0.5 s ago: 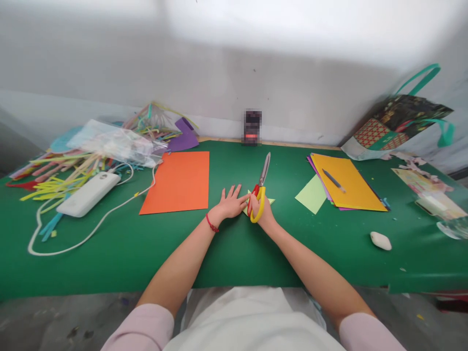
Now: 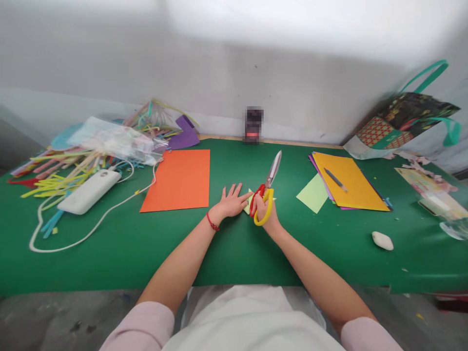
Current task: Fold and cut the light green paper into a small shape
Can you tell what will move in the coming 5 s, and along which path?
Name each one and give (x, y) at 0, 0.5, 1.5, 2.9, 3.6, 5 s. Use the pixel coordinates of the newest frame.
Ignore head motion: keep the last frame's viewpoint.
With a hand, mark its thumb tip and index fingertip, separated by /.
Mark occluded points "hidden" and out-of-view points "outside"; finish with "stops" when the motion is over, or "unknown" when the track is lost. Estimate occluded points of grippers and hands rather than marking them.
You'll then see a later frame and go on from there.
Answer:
red and yellow scissors: (267, 190) (266, 187) (282, 182) (281, 182) (282, 182) (292, 184)
folded light green paper: (252, 203) (252, 203) (252, 203) (265, 201) (269, 198) (269, 189)
left hand: (247, 202)/(251, 193) (247, 202)/(252, 193) (247, 201)/(250, 187) (255, 210)/(252, 207) (262, 208)/(260, 206) (265, 202)/(259, 219)
right hand: (254, 196)/(255, 206) (255, 191)/(256, 199) (272, 182)/(273, 193) (281, 188)/(284, 187) (284, 188)/(285, 185) (258, 193)/(258, 210)

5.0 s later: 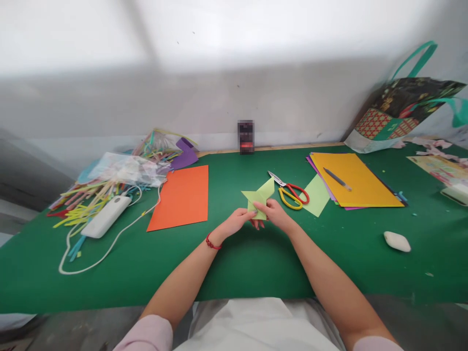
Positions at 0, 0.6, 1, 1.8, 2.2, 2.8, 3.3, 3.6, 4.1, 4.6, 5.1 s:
folded light green paper: (259, 199) (253, 204) (252, 203) (254, 204) (253, 205) (246, 211) (252, 203) stops
left hand: (260, 212)/(257, 228) (248, 197)/(243, 211) (246, 197)/(240, 214) (249, 199)/(246, 211) (247, 200)/(239, 213) (241, 195)/(235, 207) (246, 198)/(240, 205) (245, 198)/(240, 206) (245, 198)/(241, 205) (252, 202)/(246, 213) (252, 204)/(244, 216)
right hand: (252, 203)/(255, 220) (243, 211)/(248, 213) (243, 212)/(248, 214) (246, 217)/(251, 218) (247, 217)/(253, 220) (244, 226)/(249, 226) (246, 216)/(251, 218) (247, 217)/(251, 219) (245, 215)/(250, 218) (245, 213)/(245, 214) (248, 204)/(251, 217)

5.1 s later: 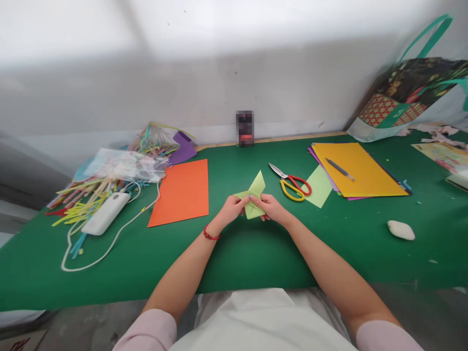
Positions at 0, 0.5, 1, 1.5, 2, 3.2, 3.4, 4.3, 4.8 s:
folded light green paper: (254, 195) (251, 192) (257, 200) (256, 200) (257, 207) (249, 200) (250, 198) (254, 191) (254, 191)
left hand: (253, 197)/(245, 209) (252, 192)/(248, 205) (244, 196)/(251, 193) (241, 194)/(250, 191) (245, 185)/(245, 202) (251, 191)/(251, 192) stops
right hand: (248, 197)/(252, 209) (249, 203)/(249, 204) (252, 204)/(250, 187) (252, 206)/(251, 198) (256, 213)/(253, 207) (249, 205)/(249, 205) (247, 201)/(248, 197) (251, 192)/(263, 193) (251, 191)/(263, 195)

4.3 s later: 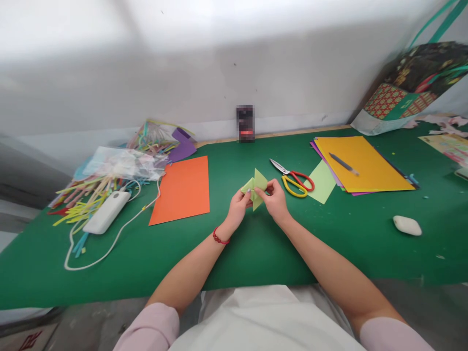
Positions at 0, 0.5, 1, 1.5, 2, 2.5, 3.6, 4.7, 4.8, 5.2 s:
left hand: (253, 189)/(254, 188) (254, 188)/(253, 189) (252, 187)/(254, 189) (251, 186)/(253, 188) (253, 188)/(254, 188) (250, 185)/(251, 188) (249, 185)/(249, 189) (256, 189)/(256, 189) (256, 189)/(256, 189) (266, 200)/(261, 192)
right hand: (253, 188)/(264, 189) (252, 188)/(264, 191) (252, 191)/(254, 190) (252, 192)/(252, 190) (252, 193)/(252, 191) (251, 193)/(251, 191) (250, 192)/(253, 189) (255, 185)/(265, 190) stops

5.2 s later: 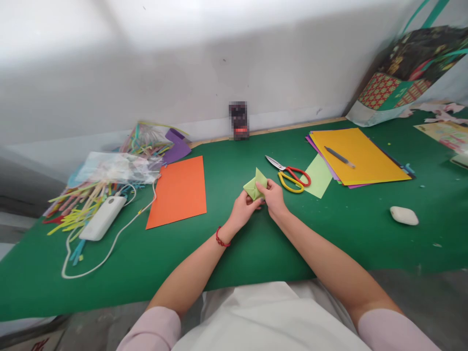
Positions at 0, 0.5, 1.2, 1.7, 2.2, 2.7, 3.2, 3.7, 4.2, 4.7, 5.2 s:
folded light green paper: (255, 184) (256, 186) (255, 188) (256, 194) stops
left hand: (263, 197)/(258, 190) (261, 194)/(258, 196) (257, 191)/(257, 191) (259, 200)/(257, 203) (263, 206)/(256, 212) (260, 199)/(257, 211) (259, 199)/(259, 217) stops

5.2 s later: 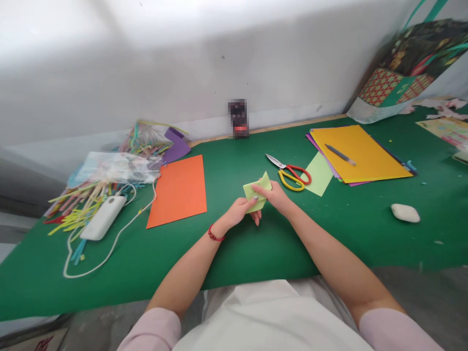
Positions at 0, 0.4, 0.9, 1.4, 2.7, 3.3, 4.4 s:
folded light green paper: (257, 192) (257, 191) (256, 192) (248, 185) (251, 188) stops
left hand: (260, 196)/(260, 218) (262, 198)/(262, 217) (261, 198)/(262, 212) (252, 189)/(255, 208) (256, 192)/(257, 207) (248, 185)/(247, 196) (250, 187)/(245, 198)

